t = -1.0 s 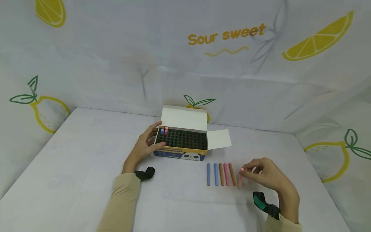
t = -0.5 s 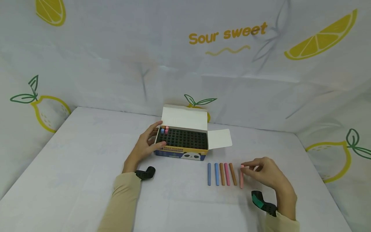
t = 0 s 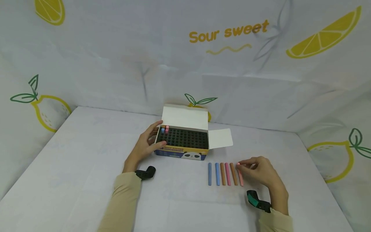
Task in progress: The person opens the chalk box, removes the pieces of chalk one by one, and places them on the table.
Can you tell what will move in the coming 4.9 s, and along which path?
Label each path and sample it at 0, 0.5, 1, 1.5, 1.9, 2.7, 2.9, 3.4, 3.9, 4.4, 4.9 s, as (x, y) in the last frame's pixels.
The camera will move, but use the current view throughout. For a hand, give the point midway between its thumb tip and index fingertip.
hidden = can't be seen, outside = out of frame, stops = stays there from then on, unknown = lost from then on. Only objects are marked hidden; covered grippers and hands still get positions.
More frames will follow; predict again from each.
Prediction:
right hand: (242, 168) (242, 167) (242, 167) (243, 166) (249, 158) (246, 140) (241, 134) (218, 127) (183, 128) (169, 131) (171, 132)

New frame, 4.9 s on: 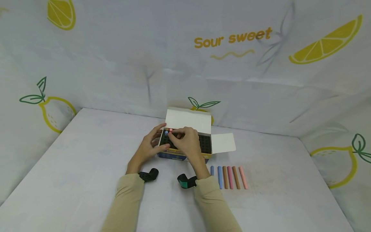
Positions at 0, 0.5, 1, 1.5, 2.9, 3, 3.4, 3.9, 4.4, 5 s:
bright pink chalk stick: (170, 133) (171, 132) (170, 131) (171, 128) (185, 146) (186, 148) (196, 153) (208, 156) (224, 158) (247, 167)
right hand: (174, 135) (174, 134) (173, 128) (174, 126) (189, 142) (191, 143) (200, 149) (212, 152) (229, 153) (252, 162)

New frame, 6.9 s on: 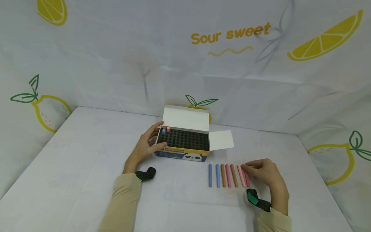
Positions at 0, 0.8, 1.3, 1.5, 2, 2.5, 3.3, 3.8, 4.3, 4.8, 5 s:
right hand: (249, 167) (250, 167) (254, 161) (255, 156) (257, 147) (238, 133) (195, 124) (177, 127) (171, 128) stops

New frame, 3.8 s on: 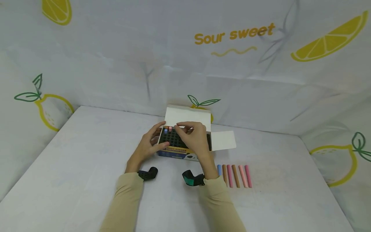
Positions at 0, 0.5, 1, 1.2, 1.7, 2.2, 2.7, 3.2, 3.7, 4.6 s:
salmon pink chalk stick: (170, 129) (170, 129) (170, 129) (170, 129) (171, 127) (171, 126) (174, 121) (182, 127) (189, 138) (214, 160)
right hand: (179, 127) (173, 128) (174, 130) (173, 129) (175, 122) (175, 121) (178, 116) (186, 123) (193, 135) (218, 156)

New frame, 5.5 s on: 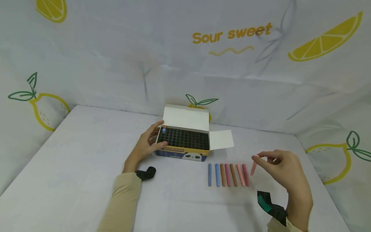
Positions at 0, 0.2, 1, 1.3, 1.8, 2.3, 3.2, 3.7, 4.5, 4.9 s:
salmon pink chalk stick: (254, 166) (255, 170) (253, 174) stops
right hand: (259, 160) (261, 164) (256, 165) (254, 165) (254, 166) (255, 166) (254, 164) (257, 159) (253, 148) (241, 142)

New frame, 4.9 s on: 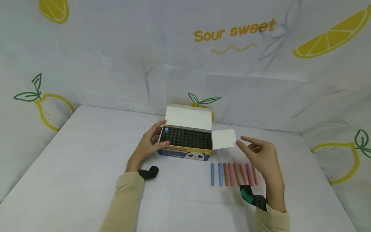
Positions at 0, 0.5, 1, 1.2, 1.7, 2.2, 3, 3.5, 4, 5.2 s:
blue chalk stick: (166, 130) (166, 130) (166, 130) (166, 130) (166, 130) (166, 130) (166, 128) (166, 126) (169, 124) (185, 140)
right hand: (244, 141) (225, 135) (209, 130) (200, 130) (178, 129) (170, 130) (170, 128) (170, 124) (174, 119) (191, 138)

